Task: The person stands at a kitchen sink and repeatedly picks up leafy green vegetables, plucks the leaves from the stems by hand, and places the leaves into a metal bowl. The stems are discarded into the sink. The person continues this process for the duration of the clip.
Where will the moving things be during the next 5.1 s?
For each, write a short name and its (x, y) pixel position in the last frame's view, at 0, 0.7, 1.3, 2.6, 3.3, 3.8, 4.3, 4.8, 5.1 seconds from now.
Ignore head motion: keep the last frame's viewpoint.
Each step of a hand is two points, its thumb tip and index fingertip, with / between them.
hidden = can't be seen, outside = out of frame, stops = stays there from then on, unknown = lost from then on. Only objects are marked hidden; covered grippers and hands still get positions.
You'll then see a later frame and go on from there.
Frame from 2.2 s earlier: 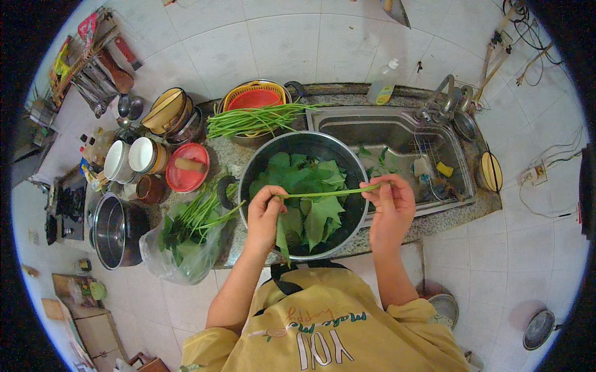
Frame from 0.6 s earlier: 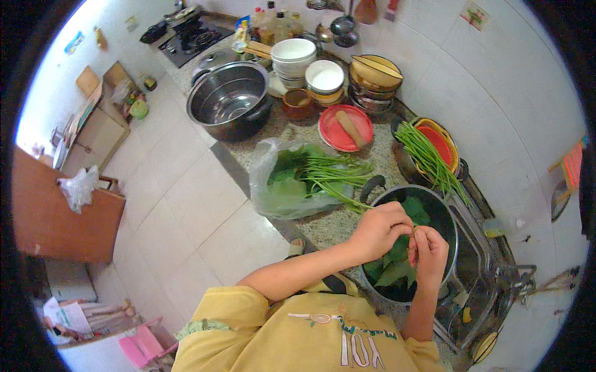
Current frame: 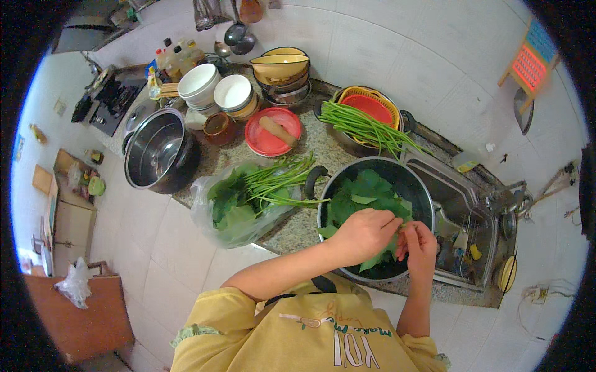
thin green stem: (403, 225) (399, 229) (422, 251) (408, 219) (371, 120) (363, 119) hidden hidden hidden
long green stem: hidden hidden hidden hidden hidden hidden (291, 198) (356, 175) (404, 194)
large heart-shaped green leaf: hidden hidden hidden hidden hidden hidden hidden (243, 218) (337, 210)
left hand: (389, 237)/(398, 224) (392, 228)/(396, 222) (424, 253)/(424, 255) (402, 205)/(400, 200) (292, 214)/(292, 213) (279, 219)/(278, 215) (266, 199)/(266, 195) (303, 194)/(315, 176) (337, 211)/(342, 191)
right hand: (407, 226)/(403, 229) (405, 231)/(400, 230) (459, 267)/(449, 274) (415, 237)/(415, 230) (374, 119)/(375, 116) (363, 114)/(365, 109) (354, 152)/(353, 150) (352, 196)/(345, 185) (404, 196)/(398, 191)

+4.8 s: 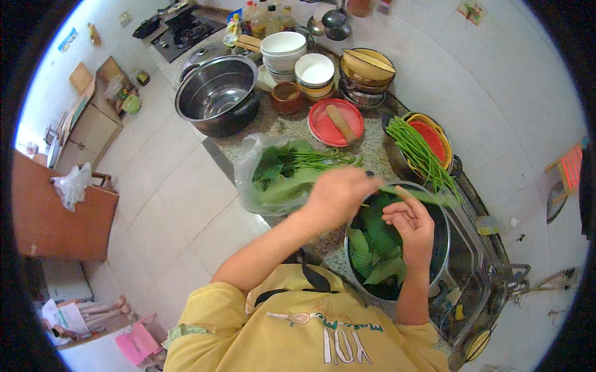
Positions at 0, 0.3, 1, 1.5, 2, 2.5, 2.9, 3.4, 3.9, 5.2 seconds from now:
long green stem: (410, 193) (440, 228) (460, 249) (469, 260) (472, 254) (478, 259) (475, 266) (459, 305) (460, 334) (469, 348)
large heart-shaped green leaf: (289, 189) (377, 217) (393, 240) (403, 240) (403, 242) (409, 239) (404, 237) (409, 259) (432, 292) (460, 313)
left hand: (355, 191)/(374, 179) (377, 219)/(389, 202) (385, 217)/(384, 228) (393, 240)/(394, 228) (392, 219)/(398, 223) (377, 243)/(392, 211) (373, 236)/(389, 209) (376, 215)/(389, 215) (418, 269)/(424, 269) (465, 280)/(468, 279)
right hand: (398, 210)/(395, 199) (439, 229)/(435, 223) (419, 248)/(440, 222) (419, 248)/(428, 245) (427, 253)/(443, 245) (431, 252)/(449, 246) (426, 253)/(444, 250) (424, 279)/(438, 281) (438, 307)/(446, 310) (460, 326)/(462, 328)

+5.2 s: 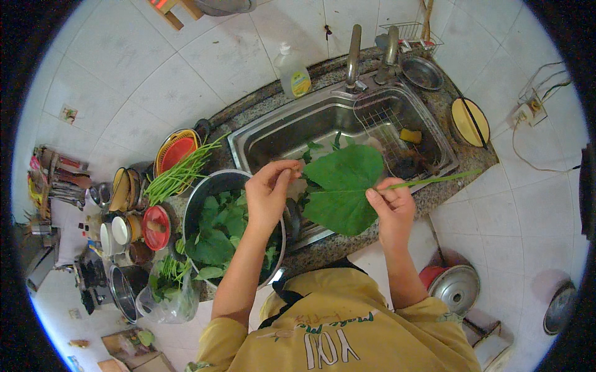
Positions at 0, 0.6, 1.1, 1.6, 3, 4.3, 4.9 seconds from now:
long green stem: (428, 181) (413, 202) (403, 185) (401, 181) (389, 184) (370, 173) (377, 183)
large heart-shaped green leaf: (343, 189) (313, 212) (288, 199) (283, 218) (265, 225) (291, 220) (293, 230)
left hand: (289, 174)/(295, 165) (291, 219)/(303, 215) (268, 207)/(265, 193) (266, 213)/(250, 181) (283, 205)/(261, 163) (287, 217)/(286, 207) (303, 214)/(301, 207)
right hand: (368, 193)/(380, 186) (365, 190)/(361, 186) (356, 186)/(349, 183) (350, 184)/(342, 180) (320, 214)/(328, 203) (341, 183)/(333, 180) (334, 194)/(328, 190)

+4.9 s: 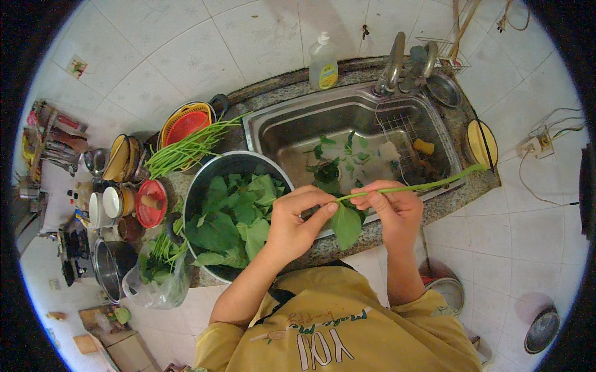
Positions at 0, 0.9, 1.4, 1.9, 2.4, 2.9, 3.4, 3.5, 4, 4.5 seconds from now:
long green stem: (413, 187) (417, 191) (400, 186) (381, 183) (346, 198) (311, 191) (254, 227) (257, 225) (266, 223) (227, 248)
large heart-shaped green leaf: (344, 223) (344, 229) (321, 250) (327, 260) (289, 244) (253, 231) (230, 215) stops
left hand: (334, 208)/(332, 201) (339, 209)/(342, 202) (330, 216)/(337, 223) (319, 226)/(330, 228) (278, 223)/(280, 218) (242, 227)/(241, 224) (220, 225)/(224, 215) (224, 225)/(225, 216) (235, 244)/(230, 236) (210, 262)/(206, 254)
right hand: (372, 191)/(364, 187) (372, 199)/(368, 189) (378, 194)/(372, 190) (362, 195)/(359, 191) (305, 212)/(300, 206) (281, 206)/(276, 207) (295, 231)/(289, 229) (298, 229)/(291, 227) (307, 203)/(298, 196) (250, 243)/(238, 232)

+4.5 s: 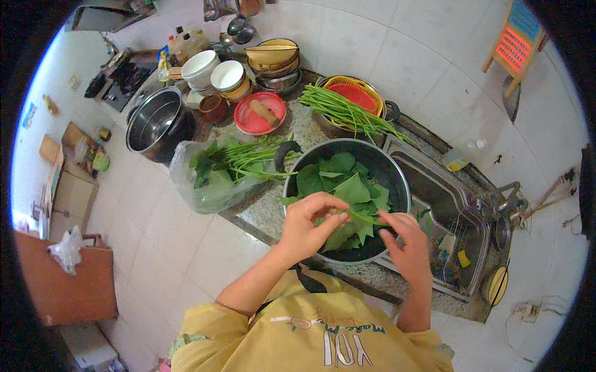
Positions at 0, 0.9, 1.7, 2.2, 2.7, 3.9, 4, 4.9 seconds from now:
long green stem: (366, 219) (309, 219) (367, 258) (425, 215) (338, 94) hidden hidden (340, 93)
left hand: (341, 217)/(344, 208) (299, 220)/(305, 213) (365, 252)/(363, 255) (394, 176)/(395, 176) (281, 211)/(289, 204) (252, 218)/(260, 212) (255, 219)/(262, 213) (259, 218)/(266, 212)
right hand: (384, 230)/(384, 216) (312, 229)/(316, 223) (372, 271)/(371, 263) (425, 230)/(430, 208) (334, 95)/(335, 90) (324, 135)/(323, 134) (323, 137)/(323, 137) (346, 93)/(348, 91)

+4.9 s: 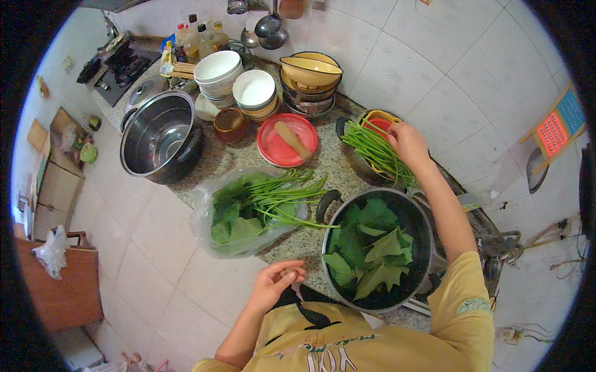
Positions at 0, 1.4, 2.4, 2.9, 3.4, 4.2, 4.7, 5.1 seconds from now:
leafy green sprig: (284, 217) (281, 219) (264, 182) (266, 183) (232, 167) (250, 150) (267, 148) (403, 239)
left hand: (295, 273)/(301, 264) (277, 224)/(286, 212) (268, 195)/(269, 185) (264, 193)/(263, 185) (230, 179)/(231, 161) (229, 159)/(250, 142) (252, 152)/(270, 132) (397, 249)/(401, 246)
right hand: (391, 137)/(392, 135) (412, 231)/(410, 226) (409, 272)/(408, 267) (406, 276)/(407, 270) (406, 268)/(405, 262) (402, 275)/(402, 268) (406, 283)/(406, 277) (398, 273)/(406, 248)

